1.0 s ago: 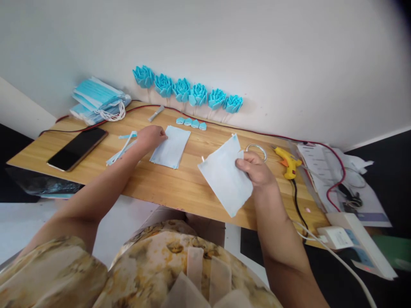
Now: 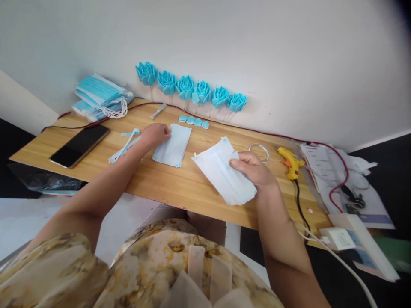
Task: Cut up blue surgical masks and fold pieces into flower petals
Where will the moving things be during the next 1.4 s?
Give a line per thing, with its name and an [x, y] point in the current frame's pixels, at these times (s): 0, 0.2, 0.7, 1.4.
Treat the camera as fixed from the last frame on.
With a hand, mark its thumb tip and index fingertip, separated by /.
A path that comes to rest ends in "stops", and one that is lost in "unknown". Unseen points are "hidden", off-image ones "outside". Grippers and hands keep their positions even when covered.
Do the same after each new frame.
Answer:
pale blue surgical mask, trimmed and spread: [224, 172] [225, 177] [251, 170] [219, 171]
flat pleated light blue mask pieces: [173, 145] [173, 142] [166, 117] [172, 134]
left hand: [167, 136]/[167, 136] [168, 131]/[168, 132] [167, 119]/[165, 109] [165, 134]/[168, 120]
right hand: [226, 161]/[227, 172] [221, 163]/[228, 173] [242, 155]/[237, 166] [221, 162]/[222, 171]

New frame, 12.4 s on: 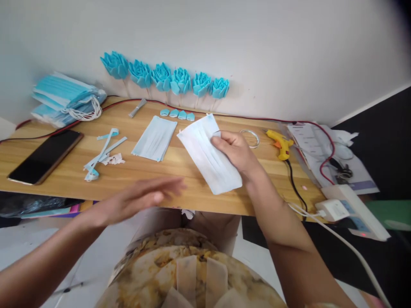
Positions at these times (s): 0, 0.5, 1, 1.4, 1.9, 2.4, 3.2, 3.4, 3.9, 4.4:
pale blue surgical mask, trimmed and spread: [209, 154] [199, 143] [193, 161] [206, 145] [200, 156] [179, 128] [192, 140] [191, 141] [197, 147] [198, 148]
left hand: [165, 196]/[181, 181] [194, 130]/[192, 137] [199, 145]/[192, 156] [201, 157]/[195, 156] [202, 159]/[194, 161] [186, 130]/[185, 127] [187, 130]/[192, 139] [183, 128]/[189, 136] [192, 136]/[191, 148] [198, 145]/[196, 146]
right hand: [211, 136]/[211, 146] [206, 136]/[203, 136] [210, 134]/[204, 136] [223, 121]/[221, 131] [213, 129]/[210, 135] [216, 126]/[210, 130] [205, 134]/[208, 146] [208, 131]/[211, 142] [208, 130]/[205, 139] [204, 136]/[197, 144]

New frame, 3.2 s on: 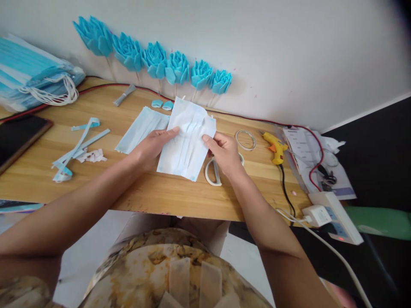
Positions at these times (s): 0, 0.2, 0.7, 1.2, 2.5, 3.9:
pale blue surgical mask, trimmed and spread: [187, 139] [186, 140] [191, 147] [193, 149] hidden [187, 149]
left hand: [182, 128]/[186, 138] [178, 125]/[184, 135] [188, 135]/[185, 148] [194, 146]/[191, 146] [181, 125]/[183, 141] [193, 143]/[189, 141]
right hand: [202, 135]/[204, 147] [206, 131]/[207, 143] [206, 130]/[201, 138] [200, 137]/[192, 144] unknown

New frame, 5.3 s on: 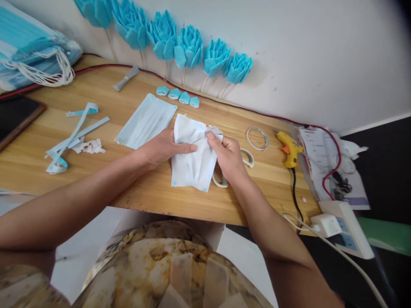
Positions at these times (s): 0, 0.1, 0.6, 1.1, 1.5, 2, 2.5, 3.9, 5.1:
pale blue surgical mask, trimmed and spread: [195, 152] [193, 152] [190, 151] [190, 147] [190, 152] [206, 145] [201, 117] [202, 109] [209, 123]
left hand: [203, 150]/[200, 139] [202, 146]/[198, 139] [200, 133]/[199, 137] [198, 140]/[196, 133] [201, 147]/[199, 143] [201, 163]/[198, 158] [201, 137]/[197, 133] [202, 139]/[195, 138] [204, 143]/[195, 145]
right hand: [207, 133]/[216, 153] [208, 132]/[216, 153] [211, 129]/[214, 153] [209, 131]/[214, 152] [206, 134]/[204, 134] [234, 117]/[227, 133] [211, 130]/[209, 137] [202, 139]/[204, 145] [198, 143]/[201, 146]

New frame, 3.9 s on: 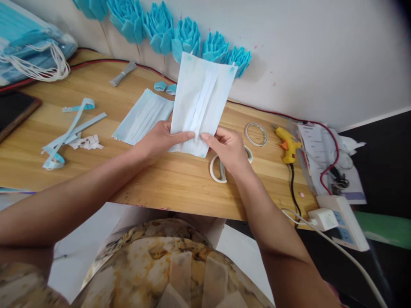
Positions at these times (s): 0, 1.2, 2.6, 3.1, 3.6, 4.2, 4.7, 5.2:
pale blue surgical mask, trimmed and spread: [201, 104] [208, 118] [207, 120] [205, 123] [205, 108] [193, 108] [190, 109] [195, 116]
left hand: [201, 134]/[193, 134] [202, 138]/[193, 140] [195, 130]/[190, 131] [196, 124]/[191, 131] [190, 113]/[191, 119] [189, 121]/[192, 120] [199, 130]/[199, 125] [199, 141]/[198, 129]
right hand: [200, 134]/[202, 141] [197, 138]/[200, 142] [211, 124]/[207, 135] [210, 125]/[209, 137] [205, 127]/[206, 137] [206, 128]/[208, 140] [201, 130]/[206, 145] [205, 130]/[203, 137]

